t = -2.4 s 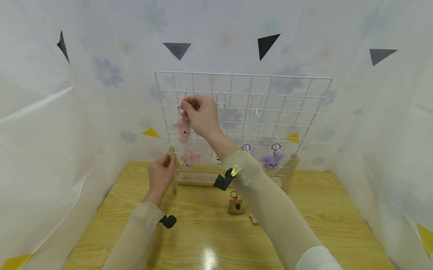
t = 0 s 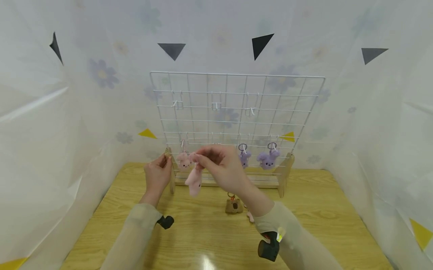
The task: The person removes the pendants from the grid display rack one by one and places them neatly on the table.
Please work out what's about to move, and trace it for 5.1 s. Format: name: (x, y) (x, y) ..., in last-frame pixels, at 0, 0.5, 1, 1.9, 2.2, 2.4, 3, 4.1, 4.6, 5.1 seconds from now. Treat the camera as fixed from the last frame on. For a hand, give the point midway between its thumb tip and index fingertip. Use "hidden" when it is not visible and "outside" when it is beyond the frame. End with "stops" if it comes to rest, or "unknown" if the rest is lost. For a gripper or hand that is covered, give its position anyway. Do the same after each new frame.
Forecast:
pink plush bunny pendant: (195, 181) (202, 196) (205, 206) (208, 221) (208, 224) (208, 223) (208, 217) (206, 212) stops
right hand: (196, 159) (204, 177) (208, 190) (210, 206) (211, 208) (212, 207) (211, 198) (209, 190) (215, 190) (232, 185)

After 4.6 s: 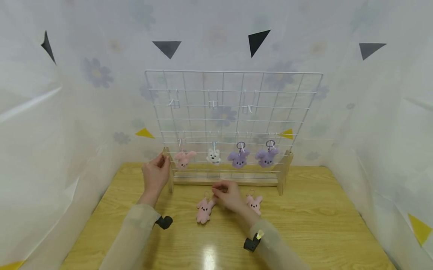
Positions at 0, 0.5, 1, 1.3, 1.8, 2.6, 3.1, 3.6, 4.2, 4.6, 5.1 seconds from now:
purple plush bunny pendant: (266, 158) (266, 158) (266, 158) (266, 158) (266, 158) (266, 158) (264, 159) (265, 157) (267, 160) (269, 164) (270, 170)
right hand: (214, 189) (231, 184) (255, 170) (268, 163) (278, 151) (276, 147) (275, 146) (276, 145) (277, 148) (279, 150) (281, 157)

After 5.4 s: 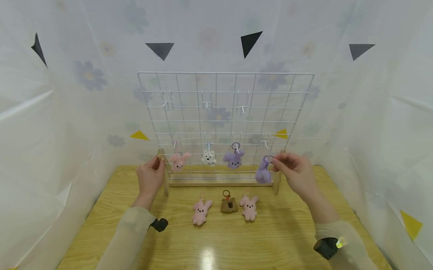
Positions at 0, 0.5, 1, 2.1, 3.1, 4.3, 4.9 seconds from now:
purple plush bunny pendant: (263, 174) (264, 184) (263, 195) (269, 219) (269, 242) (254, 240) (255, 236)
right hand: (275, 162) (274, 173) (272, 187) (280, 211) (281, 234) (262, 229) (262, 222)

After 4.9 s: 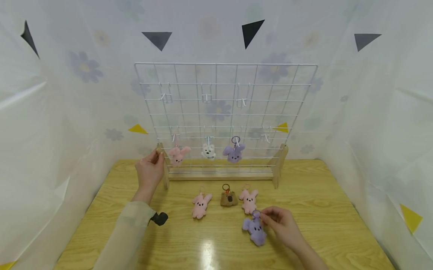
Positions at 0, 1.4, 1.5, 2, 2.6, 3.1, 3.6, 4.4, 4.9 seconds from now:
right hand: (262, 216) (261, 190) (261, 187) (256, 172) (247, 153) (242, 145) stops

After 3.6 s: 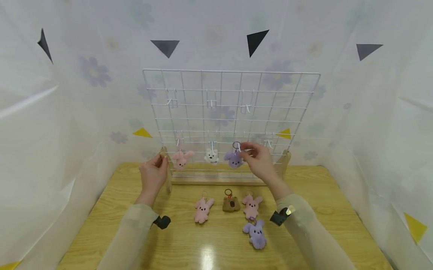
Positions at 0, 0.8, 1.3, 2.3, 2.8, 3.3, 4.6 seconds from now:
purple plush bunny pendant: (234, 159) (235, 162) (236, 163) (239, 179) (239, 190) (237, 203) (235, 233)
right hand: (242, 150) (243, 147) (244, 148) (249, 164) (249, 175) (248, 188) (245, 221)

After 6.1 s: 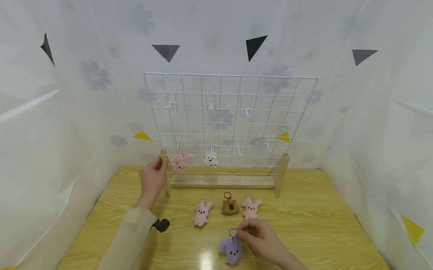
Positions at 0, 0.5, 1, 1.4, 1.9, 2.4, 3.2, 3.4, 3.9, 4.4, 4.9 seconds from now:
right hand: (239, 233) (237, 227) (237, 221) (237, 215) (236, 201) (229, 187) (217, 165) (216, 157) (214, 150) stops

